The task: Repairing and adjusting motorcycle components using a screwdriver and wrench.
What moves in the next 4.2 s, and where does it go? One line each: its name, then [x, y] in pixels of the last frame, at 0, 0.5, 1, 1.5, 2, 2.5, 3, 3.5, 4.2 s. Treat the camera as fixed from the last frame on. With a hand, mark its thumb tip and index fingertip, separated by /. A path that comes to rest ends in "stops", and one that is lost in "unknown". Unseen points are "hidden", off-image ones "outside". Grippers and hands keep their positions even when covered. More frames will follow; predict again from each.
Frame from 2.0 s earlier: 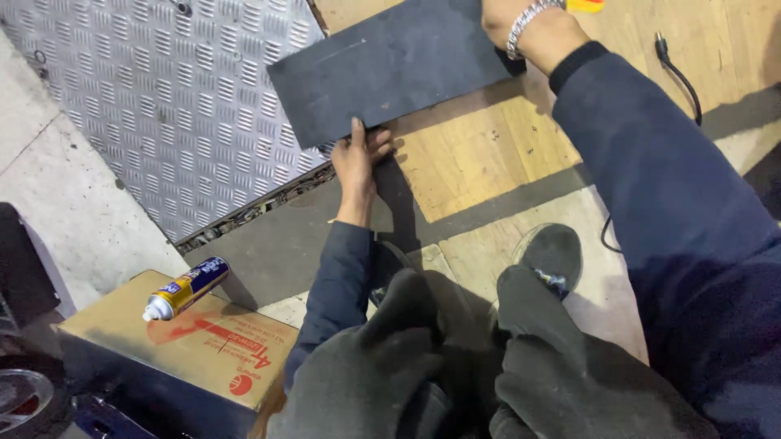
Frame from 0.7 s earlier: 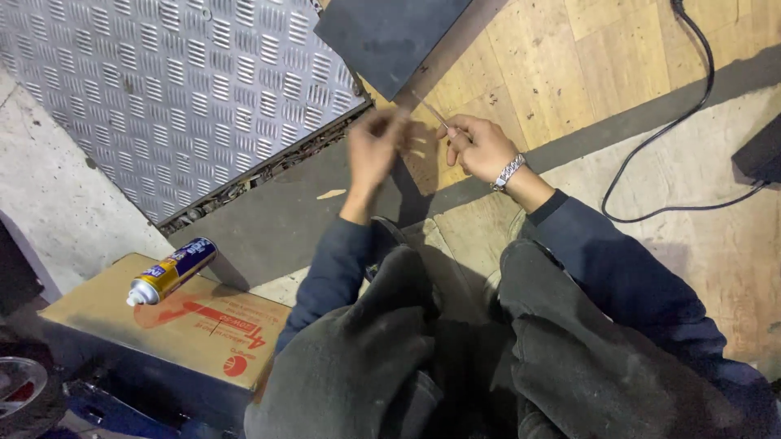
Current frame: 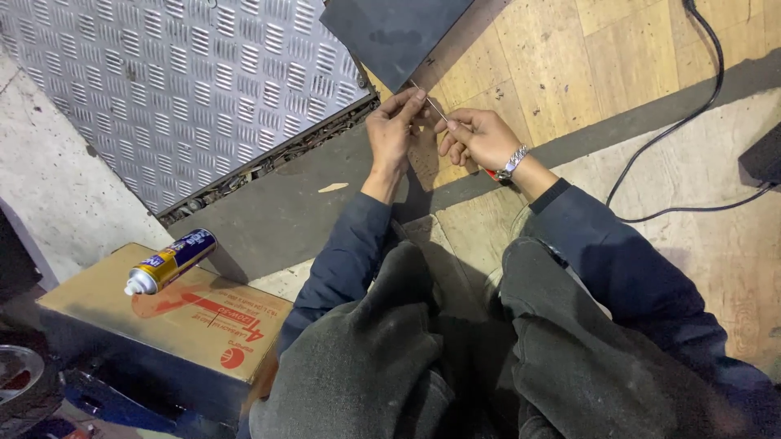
flat black rectangular battery case: [395, 29] [395, 29] [395, 29] [395, 29] [395, 29] [395, 29] [395, 29] [395, 29] [411, 18]
yellow and red handled screwdriver: [459, 134] [467, 143] [470, 139] [464, 134] [457, 132] [458, 133] [459, 132] [469, 154] [536, 136]
left hand: [420, 95]/[417, 93] [421, 97]/[418, 94] [408, 102]/[405, 107] [440, 107]/[439, 108] [440, 103]/[436, 108] [432, 106]/[438, 91] [429, 104]/[432, 85] [409, 88]/[417, 85] [425, 85]/[362, 1]
right hand: [454, 121]/[440, 125] [491, 149]/[483, 174] [489, 161]/[501, 146] [475, 141]/[468, 141] [463, 142]/[466, 137] [465, 137]/[466, 132] [460, 137]/[463, 130] [464, 166]/[477, 159] [535, 143]/[526, 144]

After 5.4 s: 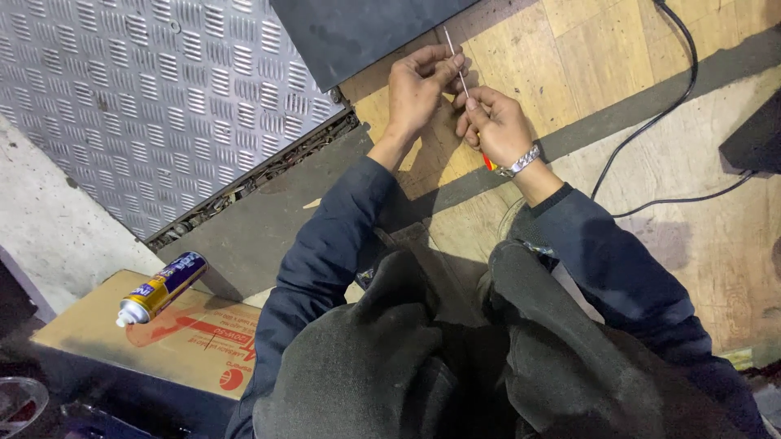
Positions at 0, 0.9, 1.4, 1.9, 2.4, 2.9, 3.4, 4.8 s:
flat black rectangular battery case: [360, 27] [360, 27] [360, 27] [360, 27] [360, 27] [360, 27] [360, 27] [395, 7]
yellow and red handled screwdriver: [469, 104] [472, 107] [474, 103] [474, 104] [474, 107] [502, 129] outside outside
left hand: [460, 62]/[460, 55] [465, 58]/[455, 62] [463, 53]/[464, 62] [456, 57]/[469, 43] [455, 57]/[466, 39] [447, 54]/[453, 50] [322, 67]/[285, 47] [296, 75]/[282, 53]
right hand: [469, 104]/[456, 106] [463, 156]/[491, 138] [467, 104]/[477, 104] [468, 108]/[475, 109] [473, 102]/[472, 105] [496, 123]/[505, 111] outside outside

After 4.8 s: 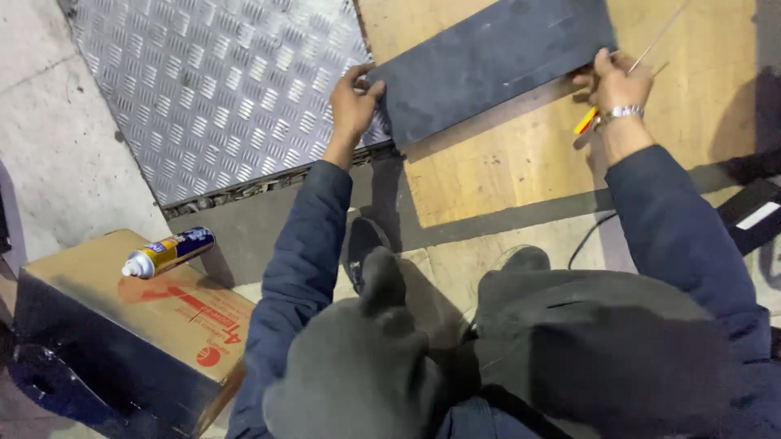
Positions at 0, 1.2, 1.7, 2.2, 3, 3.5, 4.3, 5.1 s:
flat black rectangular battery case: [491, 63] [468, 76] stops
yellow and red handled screwdriver: [627, 73] [331, 179] [337, 159] [337, 156] [337, 155] [338, 154] [342, 161] [332, 156]
left hand: [379, 88]/[372, 68] [311, 192]/[308, 183] [320, 161]/[319, 158] [319, 157]/[318, 154] [322, 158]/[321, 154] [323, 158]/[323, 153] [307, 168]/[317, 175] [309, 163]/[315, 167]
right hand: [603, 53]/[603, 56] [356, 161]/[358, 163] [362, 148]/[360, 148] [364, 148]/[359, 145] [364, 148]/[359, 145] [364, 146]/[359, 145] [369, 143]/[373, 147] [422, 135]/[426, 152]

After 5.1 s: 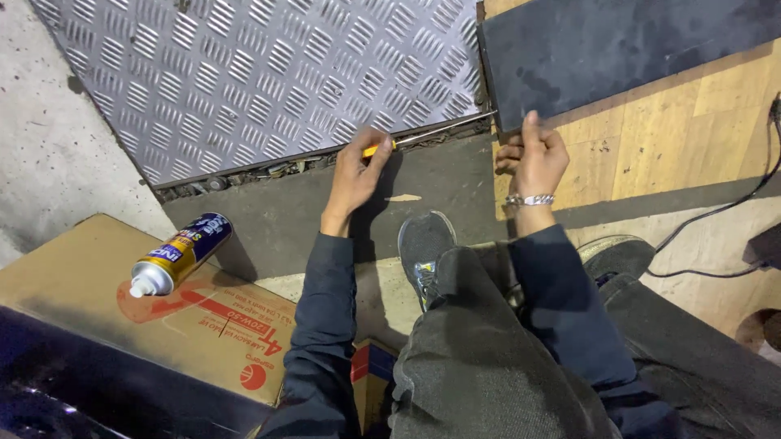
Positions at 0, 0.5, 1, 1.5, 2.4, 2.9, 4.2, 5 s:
flat black rectangular battery case: [626, 49] [647, 37] [643, 48] [651, 49] [642, 46] [638, 49] [649, 46] [643, 49]
yellow and red handled screwdriver: [422, 135] [452, 134] [452, 125] [455, 125] [465, 136] [464, 137] [468, 145] [471, 141]
left hand: [388, 142]/[391, 147] [421, 136]/[423, 155] [425, 140]/[424, 129] [428, 135]/[430, 140] [444, 153]/[444, 144] [445, 152]/[443, 143] [449, 161]/[458, 146] [459, 157]/[456, 157]
right hand: [537, 115]/[530, 136] [566, 112]/[571, 120] [560, 103]/[556, 117] [565, 100]/[561, 113] [569, 82]/[550, 100] [570, 85]/[545, 104] [566, 89]/[550, 107] [569, 87]/[552, 107]

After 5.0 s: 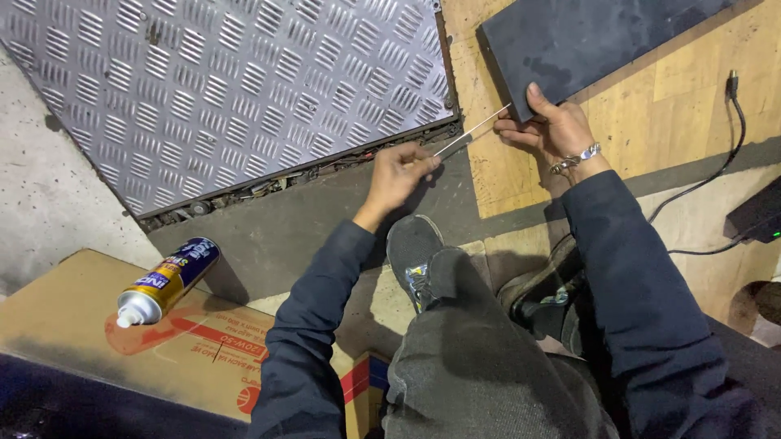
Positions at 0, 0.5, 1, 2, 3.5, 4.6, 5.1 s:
flat black rectangular battery case: [596, 44] [577, 55] [577, 55] [581, 43] [586, 49] [563, 64] [563, 64]
yellow and red handled screwdriver: [447, 146] [446, 147] [447, 141] [458, 134] [419, 97] [398, 70] [406, 64]
left hand: [437, 162]/[435, 163] [431, 158]/[432, 169] [444, 145]/[441, 139] [450, 142]/[448, 153] [391, 124]/[388, 110] [366, 83]/[358, 74] [339, 61]/[352, 110]
right hand: [533, 86]/[521, 106] [478, 120]/[475, 112] [465, 132]/[475, 133] [531, 92]/[558, 39] [534, 69]/[561, 13] [436, 55]/[434, 51] [442, 47]/[439, 40]

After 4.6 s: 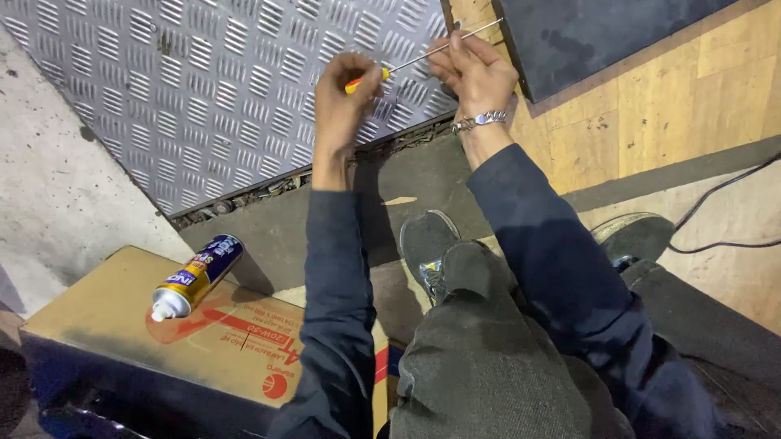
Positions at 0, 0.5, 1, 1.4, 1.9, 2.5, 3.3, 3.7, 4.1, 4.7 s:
yellow and red handled screwdriver: [415, 60] [422, 53] [422, 54] [423, 50] [424, 51] [419, 42] [359, 65] [379, 91] [467, 135] [598, 201]
left hand: [381, 76]/[372, 67] [351, 56]/[368, 105] [352, 64]/[365, 58] [361, 74]/[363, 64] [359, 59]/[363, 53] [352, 42]/[371, 55] [447, 24]/[416, 21] [503, 20]/[493, 20] [598, 130]/[593, 117] [600, 194]/[576, 195]
right hand: [455, 40]/[454, 35] [461, 30]/[458, 23] [462, 22]/[467, 32] [462, 17]/[465, 29] [463, 20]/[460, 24] [471, 18]/[466, 12] [468, 19]/[471, 16] [474, 47]/[472, 29] [562, 172]/[557, 163] [616, 158]/[618, 152]

